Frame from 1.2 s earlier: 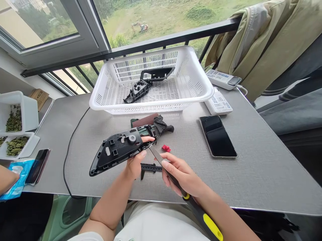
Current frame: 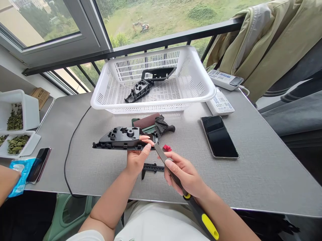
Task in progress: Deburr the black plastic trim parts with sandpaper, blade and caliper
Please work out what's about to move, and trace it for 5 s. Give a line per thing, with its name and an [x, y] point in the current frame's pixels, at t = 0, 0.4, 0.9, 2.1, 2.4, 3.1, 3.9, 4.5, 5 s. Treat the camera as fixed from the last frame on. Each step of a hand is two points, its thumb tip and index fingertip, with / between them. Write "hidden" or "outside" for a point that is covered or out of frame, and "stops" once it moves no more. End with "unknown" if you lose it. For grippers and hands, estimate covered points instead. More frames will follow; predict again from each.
black plastic trim part: [126, 139] [127, 146] [127, 145] [126, 134] [126, 134] [124, 134] [152, 132] [143, 133] [139, 130]
metal file with black and yellow handle: [184, 191] [181, 191] [182, 192] [177, 192] [177, 190] [180, 187] [192, 189] [192, 178] [184, 193]
left hand: [149, 144]/[147, 140] [145, 148]/[152, 136] [143, 145]/[150, 134] [142, 139]/[140, 145] [142, 139]/[141, 144] [147, 147]/[140, 142] [149, 152]/[137, 131] [155, 150]/[151, 148] [148, 152]/[150, 145]
right hand: [165, 159]/[156, 159] [162, 160]/[153, 158] [162, 160]/[153, 158] [159, 167]/[150, 165] [159, 164]/[153, 162] [164, 157]/[158, 156] [180, 156]/[165, 149] [184, 145]/[165, 146] [163, 158]/[161, 167]

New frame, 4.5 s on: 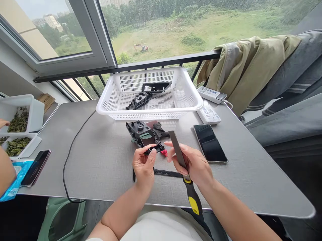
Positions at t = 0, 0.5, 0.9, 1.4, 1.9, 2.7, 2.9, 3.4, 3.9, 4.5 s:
black plastic trim part: [143, 135] [140, 133] [138, 134] [141, 134] [139, 134] [140, 136] [140, 136] [138, 135] [146, 134] [154, 137]
metal file with black and yellow handle: [186, 175] [180, 189] [179, 187] [179, 186] [184, 181] [185, 185] [184, 186] [184, 183] [184, 184] [188, 163]
left hand: [154, 151]/[150, 149] [147, 153]/[149, 147] [148, 152]/[148, 144] [146, 150]/[147, 144] [149, 148]/[142, 147] [143, 148]/[142, 150] [143, 149]/[142, 150] [147, 149]/[136, 152] [149, 148]/[138, 149] [144, 145]/[141, 145]
right hand: [178, 145]/[163, 147] [161, 158]/[159, 167] [161, 157]/[158, 166] [162, 157]/[159, 165] [166, 151]/[162, 159] [162, 154]/[159, 163] [160, 156]/[158, 166] [163, 152]/[161, 161] [165, 157]/[161, 165] [173, 161]/[167, 158]

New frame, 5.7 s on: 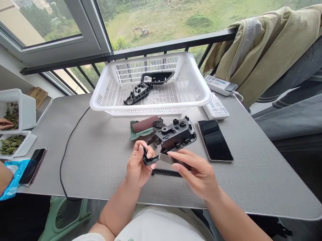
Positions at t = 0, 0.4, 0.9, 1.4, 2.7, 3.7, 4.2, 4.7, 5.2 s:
black plastic trim part: [170, 139] [170, 133] [175, 134] [160, 137] [157, 135] [155, 136] [154, 135] [154, 134] [157, 138]
left hand: [143, 145]/[145, 147] [158, 164]/[146, 153] [152, 152]/[150, 150] [137, 150]/[145, 144] [151, 152]/[140, 152] [149, 151]/[138, 152] [141, 149]/[138, 152] [141, 149]/[138, 152] [144, 148]/[133, 147]
right hand: [173, 162]/[164, 154] [176, 160]/[170, 148] [177, 157]/[170, 148] [169, 158]/[162, 152] [173, 156]/[166, 149] [173, 158]/[165, 153] [167, 160]/[159, 154] [166, 160]/[157, 153] [176, 155]/[168, 151]

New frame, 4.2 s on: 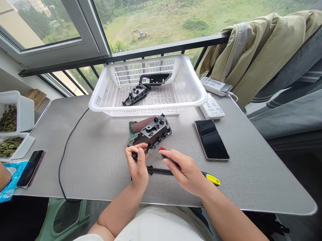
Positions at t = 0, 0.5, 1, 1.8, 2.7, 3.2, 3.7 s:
black plastic trim part: [152, 135] [153, 134] [155, 138] [154, 141] [155, 144] [149, 138] [135, 140]
metal file with black and yellow handle: [185, 167] [181, 167] [184, 160] [186, 166] [185, 169] [183, 163] [164, 158]
left hand: [139, 149]/[137, 152] [140, 149]/[137, 152] [142, 148]/[132, 147] [147, 155]/[143, 153] [146, 152]/[135, 149] [140, 149]/[112, 141] [141, 146]/[141, 143]
right hand: [165, 159]/[158, 154] [164, 159]/[156, 152] [174, 154]/[166, 151] [169, 159]/[165, 160] [168, 164]/[163, 165] [173, 156]/[165, 146] [157, 153]/[148, 145]

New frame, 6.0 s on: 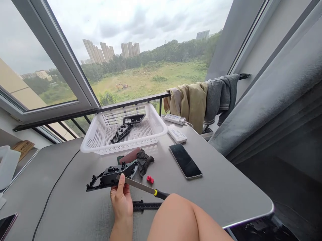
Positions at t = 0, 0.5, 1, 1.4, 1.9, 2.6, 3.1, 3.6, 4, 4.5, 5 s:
black plastic trim part: [114, 177] [114, 178] [111, 178] [109, 178] [121, 176] [118, 178] [119, 176] [124, 171] [124, 172] [117, 177] [108, 185]
metal file with black and yellow handle: [152, 191] [153, 192] [152, 189] [148, 180] [155, 186] [163, 190] [162, 190] [153, 186] [153, 189] [152, 193] [164, 187]
left hand: [122, 174]/[119, 175] [121, 175]/[118, 176] [120, 174]/[127, 176] [114, 178]/[118, 176] [133, 179]/[132, 176] [131, 186]/[130, 177] [129, 184]/[126, 180] [127, 179]/[127, 180] [131, 177]/[127, 178] [128, 178]/[125, 174] [126, 180]/[122, 174]

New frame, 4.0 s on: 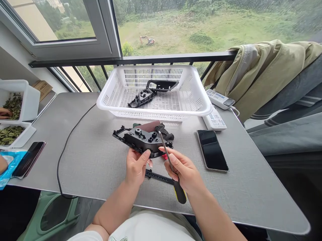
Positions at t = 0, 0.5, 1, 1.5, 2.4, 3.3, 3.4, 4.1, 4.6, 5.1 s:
black plastic trim part: [142, 141] [134, 144] [123, 149] [127, 145] [163, 142] stops
metal file with black and yellow handle: [172, 168] [170, 171] [184, 169] [180, 161] [174, 166] [175, 166] [176, 166] [175, 166] stops
left hand: [150, 150]/[143, 147] [145, 149]/[141, 143] [143, 150]/[139, 142] [142, 149]/[140, 141] [154, 155]/[150, 153] [154, 155]/[148, 162] [155, 156]/[149, 160] [155, 158]/[152, 167] [159, 159]/[154, 158] [159, 159]/[159, 165]
right hand: [168, 154]/[155, 150] [164, 156]/[155, 153] [168, 161]/[161, 157] [172, 156]/[165, 152] [172, 157]/[159, 148] [175, 156]/[162, 147] [176, 156]/[163, 146] [178, 156]/[164, 144] stops

